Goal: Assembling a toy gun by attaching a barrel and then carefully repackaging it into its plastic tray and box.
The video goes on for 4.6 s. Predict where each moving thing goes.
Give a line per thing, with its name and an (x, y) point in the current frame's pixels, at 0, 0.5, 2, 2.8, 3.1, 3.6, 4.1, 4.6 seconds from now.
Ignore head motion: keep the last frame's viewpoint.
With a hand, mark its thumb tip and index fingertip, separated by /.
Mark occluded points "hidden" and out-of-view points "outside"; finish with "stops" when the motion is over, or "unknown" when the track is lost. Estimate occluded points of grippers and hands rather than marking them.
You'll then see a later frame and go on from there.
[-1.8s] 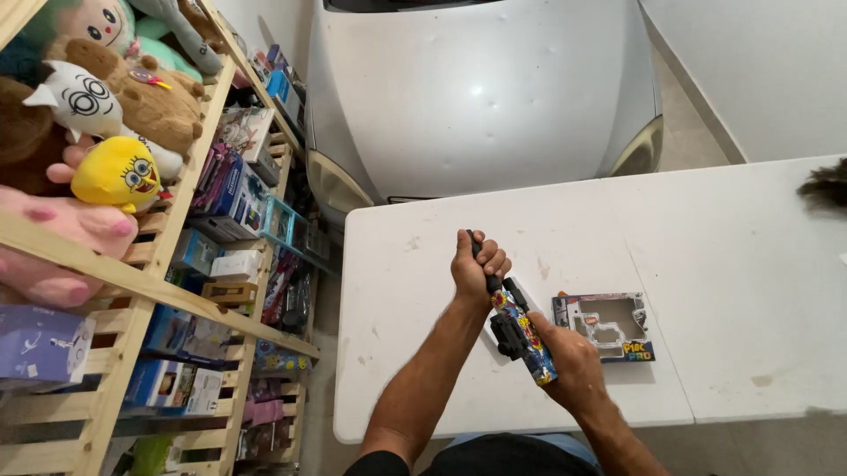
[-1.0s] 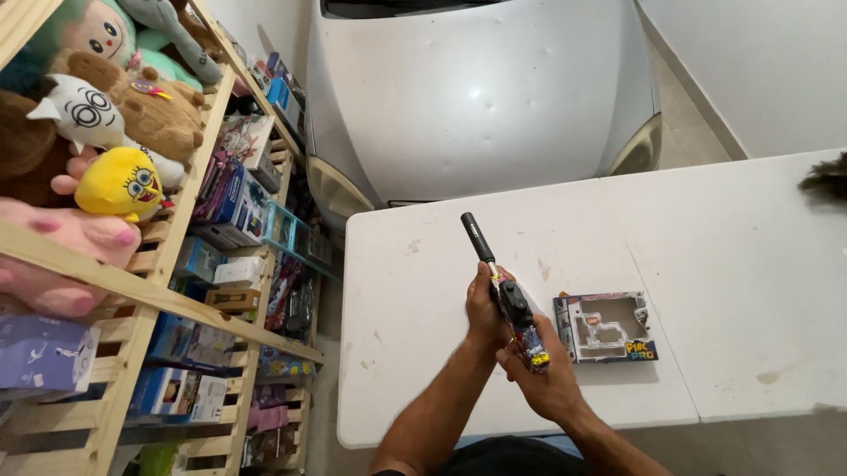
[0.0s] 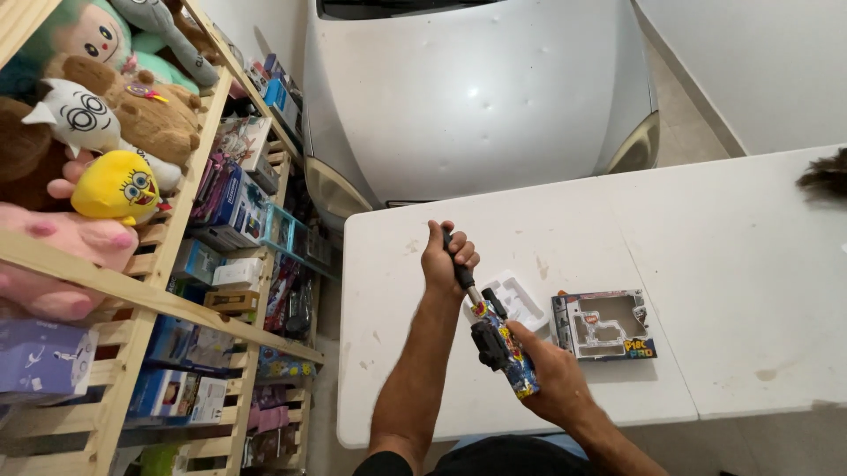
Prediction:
colorful toy gun with black barrel: (504, 345) (511, 341) (578, 312) (573, 309) (550, 296) (527, 303) (521, 316) (509, 319)
black toy scope: (488, 344) (497, 341) (579, 314) (583, 288) (548, 269) (524, 281) (521, 306) (517, 334)
small black toy laser attachment: (495, 303) (505, 299) hidden (541, 299) (518, 305) (499, 318) hidden hidden
left hand: (430, 221)/(450, 228) (452, 226)/(467, 234) (562, 259)/(585, 277) (532, 277)/(541, 279) (503, 301)/(507, 286) (484, 314)/(489, 298) (461, 305)/(477, 319) (465, 315)/(473, 342)
right hand: (512, 366)/(508, 321) (523, 357)/(518, 317) (554, 346)/(578, 325) (568, 330)/(583, 316) (571, 298)/(568, 300) (549, 308)/(545, 307) (555, 320)/(550, 296) (552, 306)/(543, 300)

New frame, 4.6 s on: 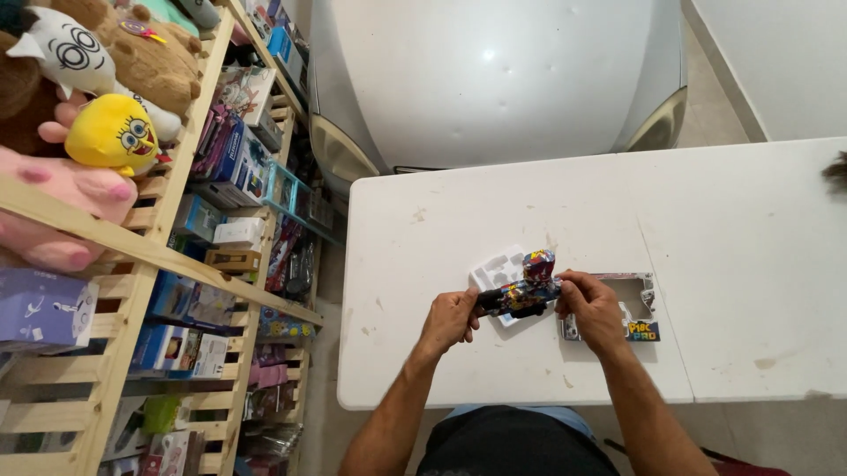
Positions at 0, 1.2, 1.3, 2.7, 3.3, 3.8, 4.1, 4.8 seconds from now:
colorful toy gun with black barrel: (520, 294) (505, 286) (470, 269) (531, 321) (543, 308) (521, 277) (508, 259) (493, 283)
black toy scope: (527, 309) (507, 262) (459, 249) (515, 304) (532, 285) (525, 253) (519, 237) (488, 270)
small black toy laser attachment: hidden (472, 290) (443, 285) (506, 340) (505, 317) (507, 288) (494, 275) hidden
printed toy box with window: (617, 305) (617, 305) (617, 305) (589, 239) stops
orange cloth: hidden hidden hidden (589, 309) (606, 291) (569, 253) (538, 266) (529, 305)
left hand: (475, 287)/(482, 315) (477, 281)/(472, 277) (449, 278)/(440, 274) (512, 328)/(501, 325) (513, 297)/(513, 288) (487, 266)/(499, 255) (484, 250)/(492, 241) (473, 253)/(477, 231)
right hand: (565, 284)/(556, 277) (540, 337)/(558, 289) (547, 363)/(542, 328) (621, 240)/(643, 240) (619, 287)/(622, 273) (550, 279)/(555, 270) (521, 279)/(530, 271) (501, 327)/(525, 329)

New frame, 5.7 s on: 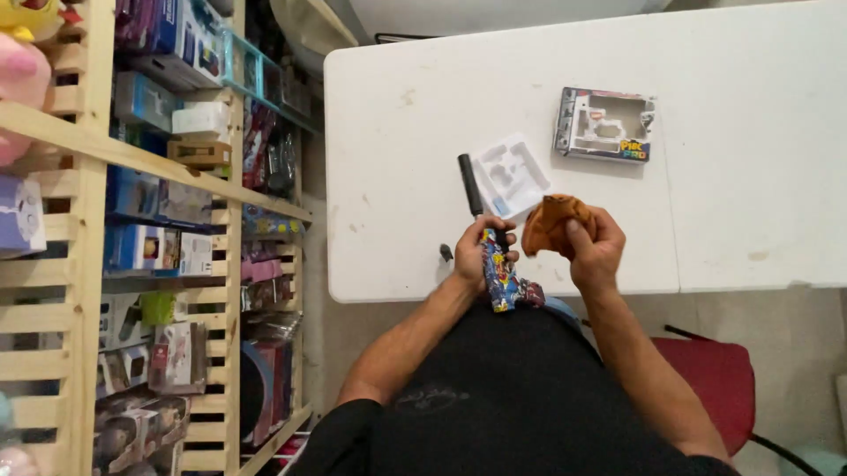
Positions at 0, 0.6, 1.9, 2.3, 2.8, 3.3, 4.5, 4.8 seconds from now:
colorful toy gun with black barrel: (496, 267) (496, 264) (501, 232) (504, 239) (517, 244) (518, 243) (549, 219) (559, 219)
small black toy laser attachment: (503, 239) hidden hidden hidden (510, 191) (515, 190) (496, 204) (464, 183)
orange cloth: (552, 222) (495, 215) (550, 216) stops
left hand: (481, 219)/(500, 226) (483, 213)/(501, 206) (456, 197)/(480, 187) (460, 201)/(492, 192) (486, 226)/(494, 187) (521, 258)/(497, 187) (511, 210)/(504, 188) (471, 176)/(468, 164)
right hand: (572, 219)/(574, 214) (497, 212)/(500, 209) (500, 253)/(513, 229) (501, 254)/(511, 224) (521, 253)/(526, 226) (522, 252)/(529, 228) (578, 233)/(533, 214) (589, 237)/(544, 218)

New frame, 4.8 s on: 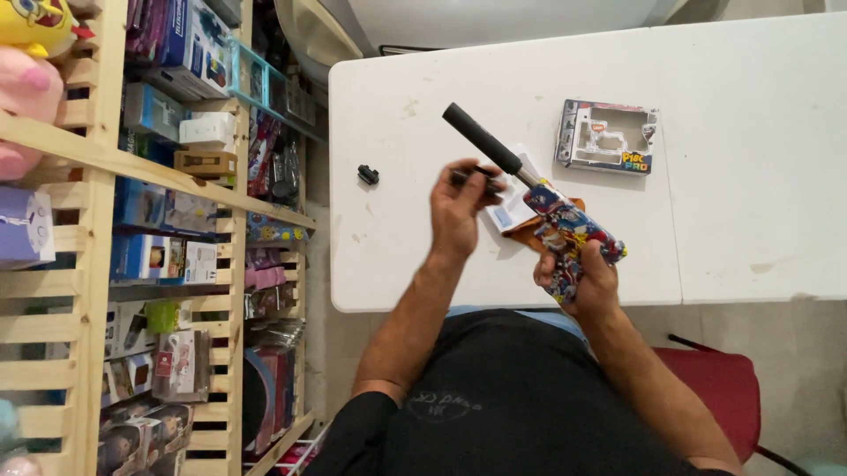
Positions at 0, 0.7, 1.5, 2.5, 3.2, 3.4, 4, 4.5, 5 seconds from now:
colorful toy gun with black barrel: (565, 222) (616, 220) (589, 203) (577, 234) (582, 236) (589, 244) (561, 228) (569, 240) (542, 226)
black toy scope: (368, 175) (368, 175) (368, 175) (368, 175) (368, 175) (373, 172) (474, 217) (478, 227) hidden
small black toy laser attachment: (471, 180) (493, 204) (448, 214) (456, 206) stops
white plastic tray: (511, 198) (517, 178) (496, 194) (483, 209) (484, 216) stops
left hand: (479, 174)/(476, 161) (502, 215)/(489, 191) (459, 221)/(446, 207) (454, 214)/(453, 197) (408, 192)/(392, 176) (383, 182)/(364, 161) (486, 228)/(469, 211) (471, 230)/(470, 230) (500, 190)/(504, 177)
right hand: (595, 242)/(550, 220) (606, 236)/(591, 232) (588, 212)/(578, 208) (575, 247)/(563, 237) (581, 251)/(567, 240) (587, 258)/(574, 247) (564, 245)/(550, 234) (567, 256)/(555, 247) (543, 244)/(536, 246)

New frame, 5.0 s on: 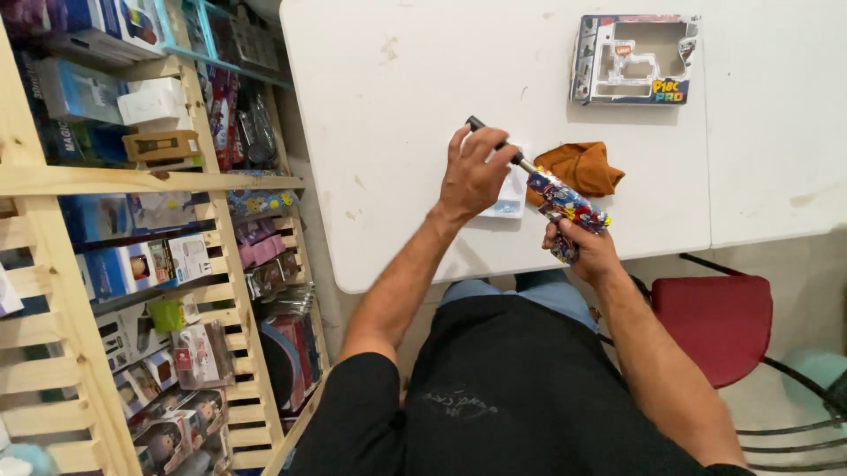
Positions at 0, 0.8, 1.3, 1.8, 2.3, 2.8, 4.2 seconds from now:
colorful toy gun with black barrel: (562, 200) (557, 195) (570, 198) (574, 196) (543, 204) (530, 178) (661, 137)
left hand: (511, 163)/(515, 148) (504, 187)/(504, 168) (508, 193)/(504, 174) (500, 190)/(491, 169) (422, 94)/(450, 90) (462, 20)/(499, 41) (689, 68)/(676, 113)
right hand: (563, 219)/(555, 219) (554, 218)/(556, 212) (575, 224)/(572, 213) (581, 222)/(573, 213) (531, 226)/(545, 188) (532, 188)/(544, 161) (606, 163)/(624, 159)

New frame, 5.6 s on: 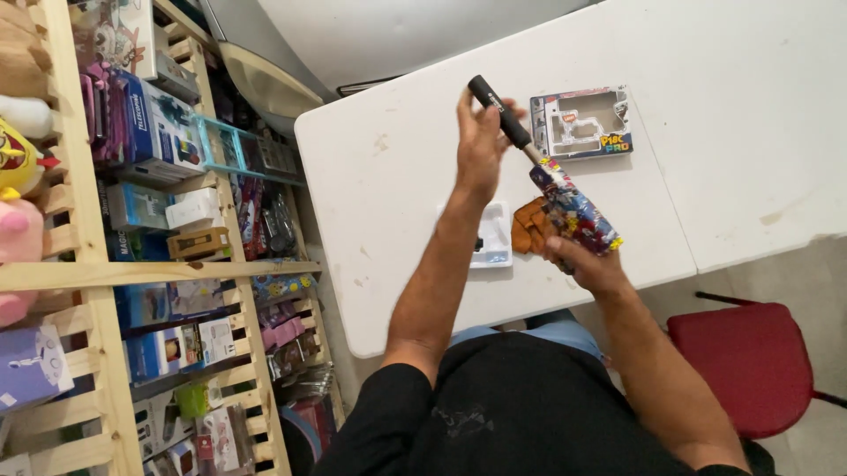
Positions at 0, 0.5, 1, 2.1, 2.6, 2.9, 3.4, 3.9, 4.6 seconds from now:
colorful toy gun with black barrel: (569, 205) (548, 221) (558, 221) (579, 211) (579, 216) (579, 220) (576, 219) (545, 217) (495, 209)
left hand: (489, 108)/(477, 84) (507, 187)/(492, 191) (497, 207)/(500, 182) (495, 204)/(498, 173) (498, 207)/(492, 190) (496, 214)/(495, 190) (496, 206)/(484, 201) (479, 223)/(468, 223) (443, 244)/(434, 229)
right hand: (549, 240)/(547, 216) (548, 253)/(545, 252) (564, 256)/(552, 228) (581, 246)/(577, 241) (583, 253)/(574, 242) (584, 254)/(573, 242) (582, 254)/(570, 240) (556, 243)/(556, 233) (513, 227)/(515, 210)

